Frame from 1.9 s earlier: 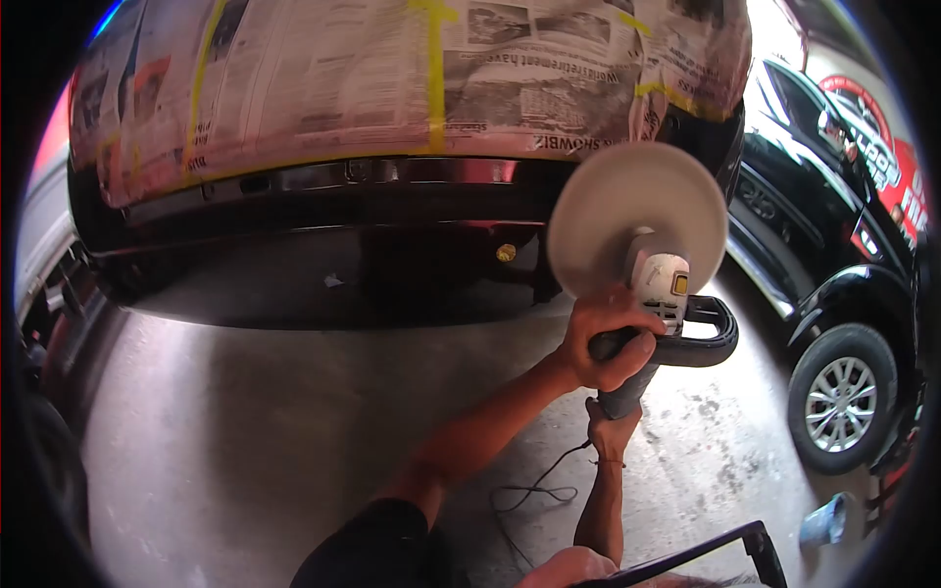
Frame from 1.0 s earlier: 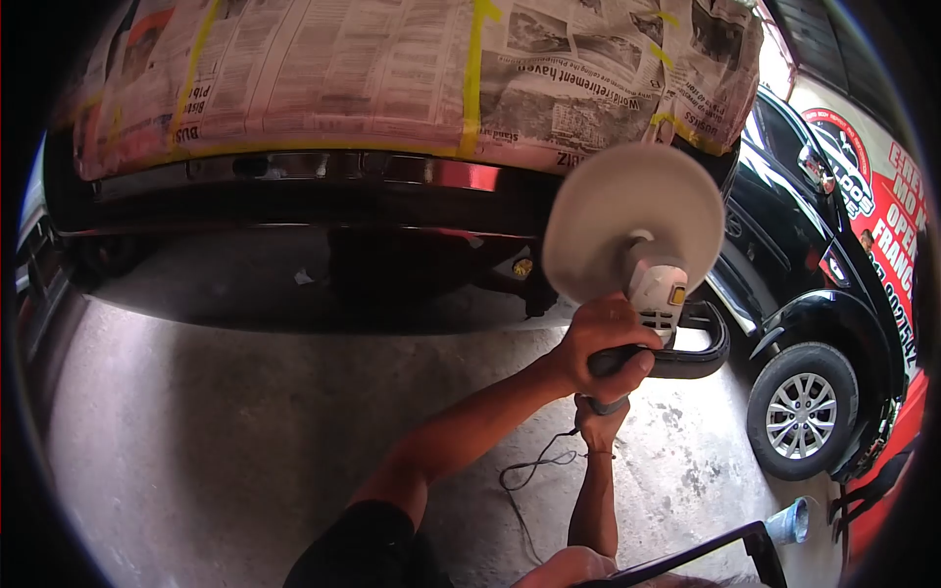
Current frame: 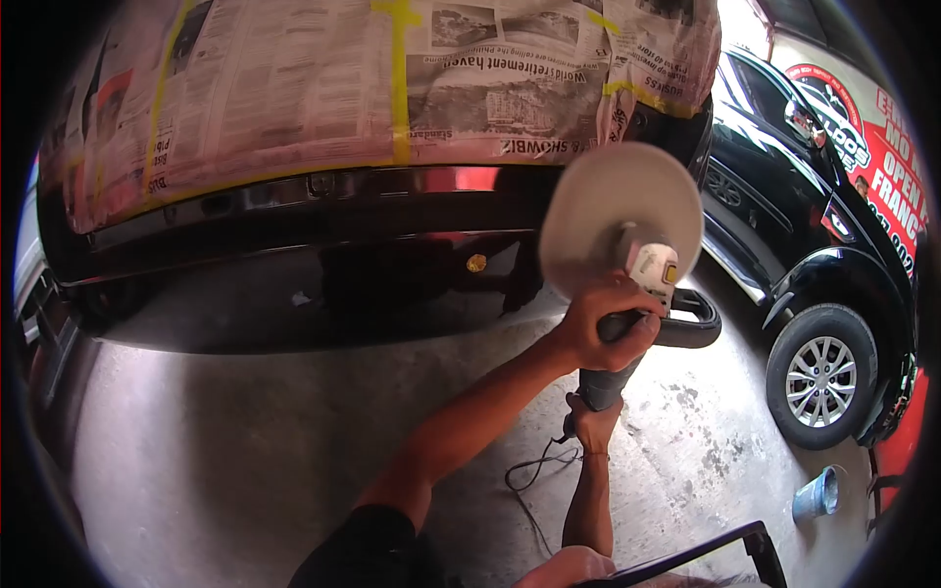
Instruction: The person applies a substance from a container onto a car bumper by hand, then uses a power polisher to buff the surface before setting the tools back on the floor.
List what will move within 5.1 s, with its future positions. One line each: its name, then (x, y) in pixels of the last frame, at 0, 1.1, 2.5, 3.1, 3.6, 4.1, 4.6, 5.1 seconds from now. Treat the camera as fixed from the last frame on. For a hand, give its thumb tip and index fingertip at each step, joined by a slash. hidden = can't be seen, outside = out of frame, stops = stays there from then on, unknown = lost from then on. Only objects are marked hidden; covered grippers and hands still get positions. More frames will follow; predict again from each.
power polisher with round foam pad: (643, 273) (605, 302) (528, 361) (578, 368) (475, 401) (351, 432) (436, 414) (514, 388)
left hand: (648, 322)/(659, 316) (658, 358)/(662, 348) (594, 427)/(599, 419) (632, 413)/(622, 408) (540, 445)/(531, 443) (420, 476)/(422, 471) (489, 462)/(490, 460) (568, 433)/(556, 431)
right hand: (572, 396)/(582, 392) (541, 444)/(545, 437) (473, 483)/(472, 461) (480, 481)/(475, 466) (413, 521)/(400, 504) (350, 546)/(341, 526) (362, 522)/(363, 508) (412, 500)/(416, 480)

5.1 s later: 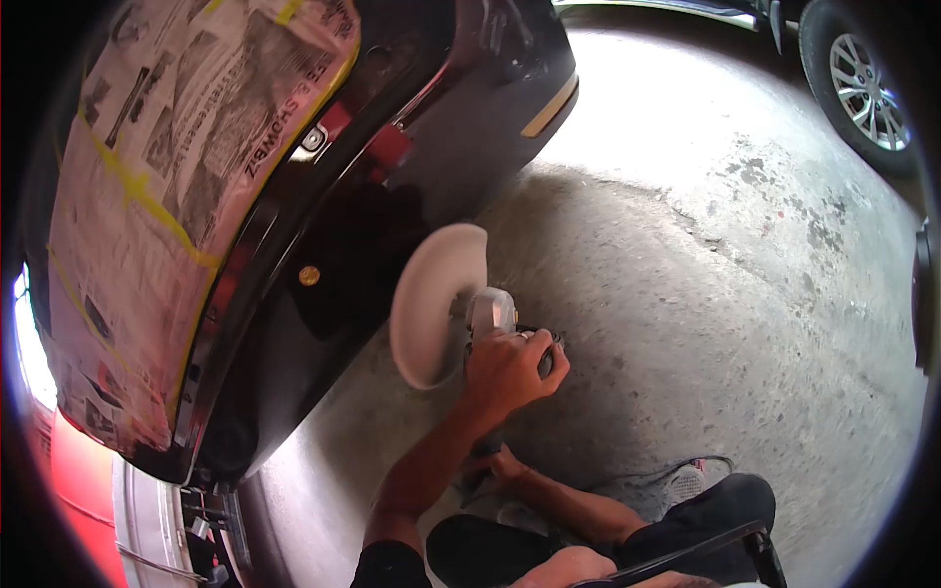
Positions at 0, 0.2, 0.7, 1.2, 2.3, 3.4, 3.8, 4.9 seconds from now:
power polisher with round foam pad: (485, 320) (515, 284) (514, 287) (392, 434) (433, 379) (359, 452) (374, 378) (301, 441)
left hand: (556, 347)/(540, 353) (589, 312)/(572, 316) (576, 322)/(565, 324) (431, 464)/(423, 467) (436, 462)/(428, 462) (328, 531)/(320, 522) (347, 492)/(334, 487) (269, 530)/(275, 512)
right hand: (464, 474)/(462, 452) (485, 446)/(480, 423) (497, 419)/(488, 411) (428, 534)/(427, 529) (472, 517)/(467, 504) (453, 487)/(445, 467) (448, 484)/(438, 467) (420, 485)/(411, 449)

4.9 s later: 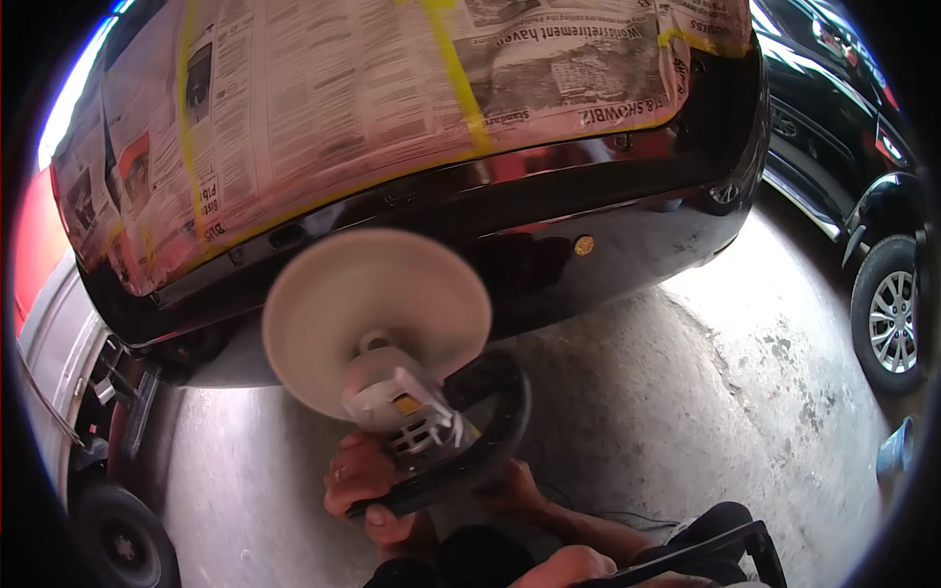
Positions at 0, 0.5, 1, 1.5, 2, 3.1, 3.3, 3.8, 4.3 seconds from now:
power polisher with round foam pad: (400, 394) (410, 406) (598, 383) (721, 304) (728, 278) (741, 261) (728, 267) (734, 251) (727, 248)
left hand: (381, 509)/(387, 482) (394, 519)/(389, 488) (642, 448)/(626, 430) (760, 341)/(756, 334) (749, 349)/(744, 343) (770, 357)/(757, 352) (751, 362)/(737, 365) (757, 347)/(745, 349) (757, 338)/(747, 342)
right hand: (474, 492)/(482, 451) (549, 463)/(544, 419) (640, 465)/(640, 426) (692, 409)/(698, 388) (688, 398)/(697, 380) (700, 402)/(706, 390) (671, 409)/(693, 385) (675, 397)/(690, 375) (664, 396)/(684, 370)

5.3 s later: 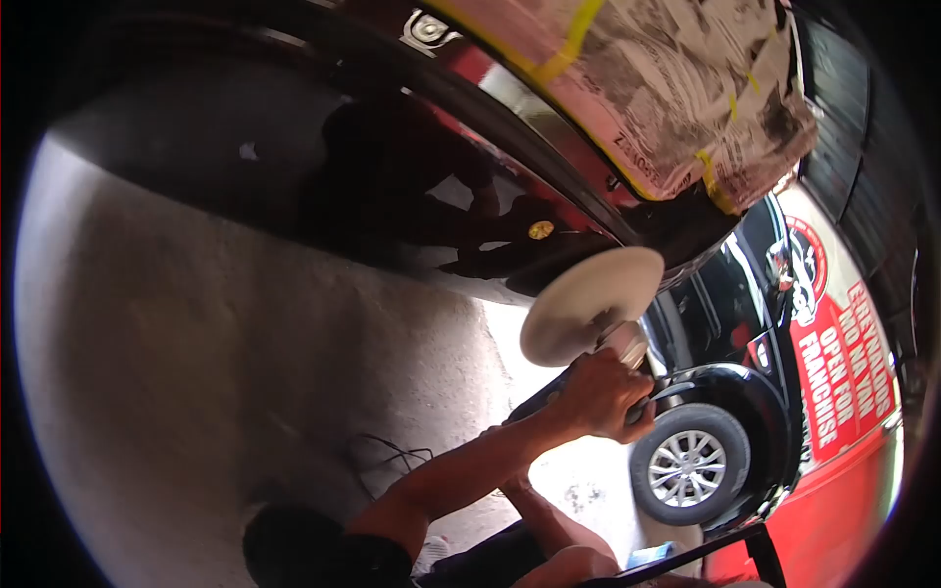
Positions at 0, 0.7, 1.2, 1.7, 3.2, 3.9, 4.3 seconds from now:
power polisher with round foam pad: (610, 343) (554, 362) (534, 373) (523, 383) (438, 351) (335, 324) (368, 344)
left hand: (646, 404)/(629, 402) (597, 437)/(587, 439) (590, 439)/(576, 444) (541, 451)/(522, 456) (499, 487)/(485, 475) (346, 551)/(332, 506) (419, 500)/(399, 464)
right hand: (501, 434)/(500, 426) (521, 451)/(507, 453) (546, 469)/(530, 467) (596, 485)/(576, 483) (374, 469)/(373, 446) (295, 464)/(307, 437) (343, 461)/(359, 420)

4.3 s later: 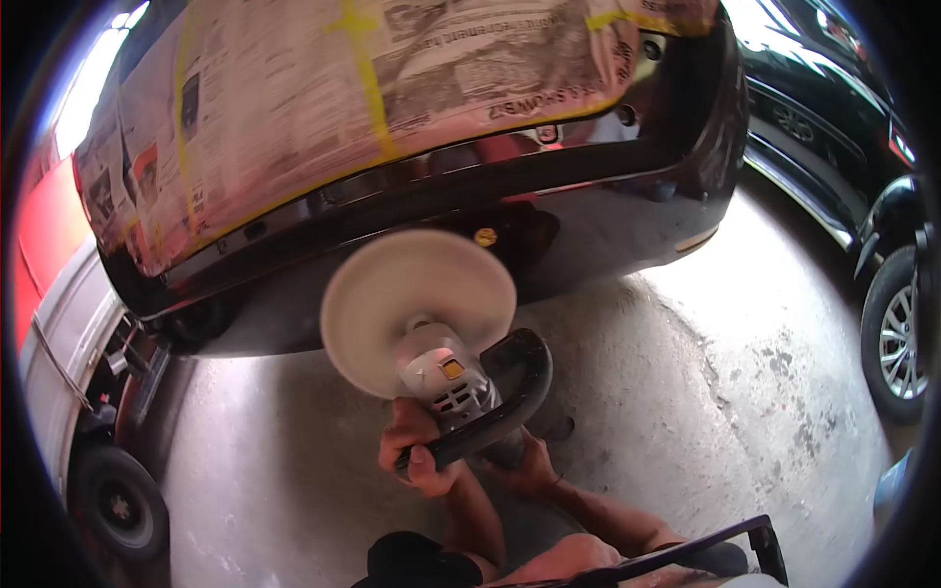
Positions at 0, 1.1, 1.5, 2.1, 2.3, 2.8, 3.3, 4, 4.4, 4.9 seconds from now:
power polisher with round foam pad: (444, 370) (650, 256) (702, 254) (486, 331) (504, 325) (646, 291) (470, 341) (646, 313) (619, 277) (661, 277)
left hand: (420, 453)/(428, 436) (692, 292)/(683, 281) (750, 283)/(749, 276) (568, 398)/(537, 397) (591, 386)/(558, 383) (692, 337)/(681, 327) (549, 411)/(522, 403) (649, 347)/(643, 343) (611, 326)/(605, 322) (660, 322)/(654, 316)
right hand: (488, 464)/(501, 429) (580, 399)/(586, 377) (609, 389)/(608, 378) (515, 460)/(509, 432) (527, 453)/(521, 425) (542, 416)/(550, 399) (477, 466)/(478, 434) (552, 419)/(568, 408) (554, 407)/(575, 388) (568, 401)/(586, 390)

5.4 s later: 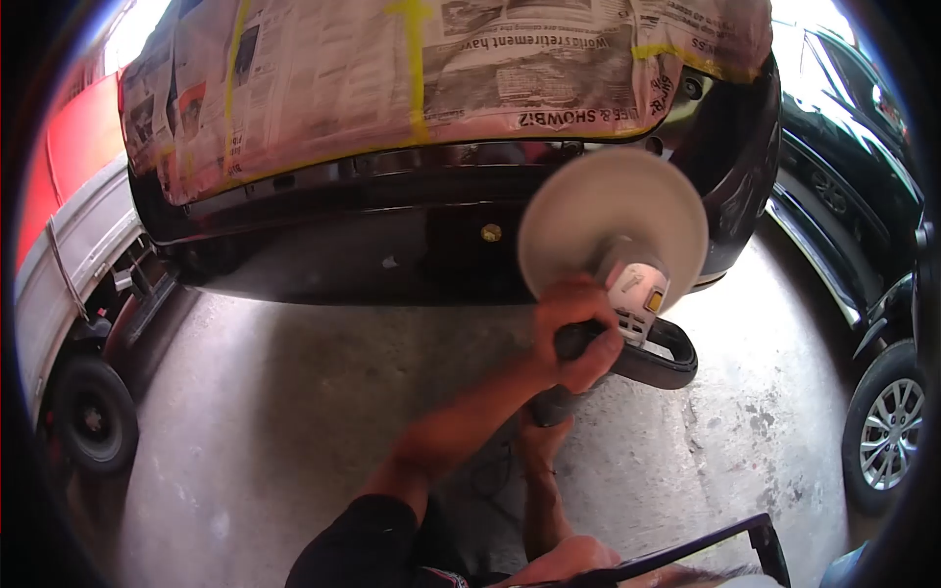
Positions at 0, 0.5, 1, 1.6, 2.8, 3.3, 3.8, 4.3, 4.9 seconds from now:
power polisher with round foam pad: (629, 291) (643, 277) (498, 226) (471, 356) (646, 330) (669, 325) (713, 324) (681, 322) (708, 316)
left hand: (613, 341)/(607, 335) (618, 331)/(613, 326) (399, 294)/(424, 277) (468, 423)/(465, 407) (696, 394)/(696, 388) (711, 386)/(717, 380) (757, 374)/(758, 372) (727, 385)/(732, 379) (750, 365)/(753, 359)
right hand: (520, 399)/(540, 391) (548, 386)/(572, 378) (510, 368)/(543, 331) (440, 440)/(459, 416) (569, 440)/(572, 418) (569, 431)/(576, 409) (607, 429)/(615, 409) (584, 433)/(594, 409) (604, 423)/(612, 404)

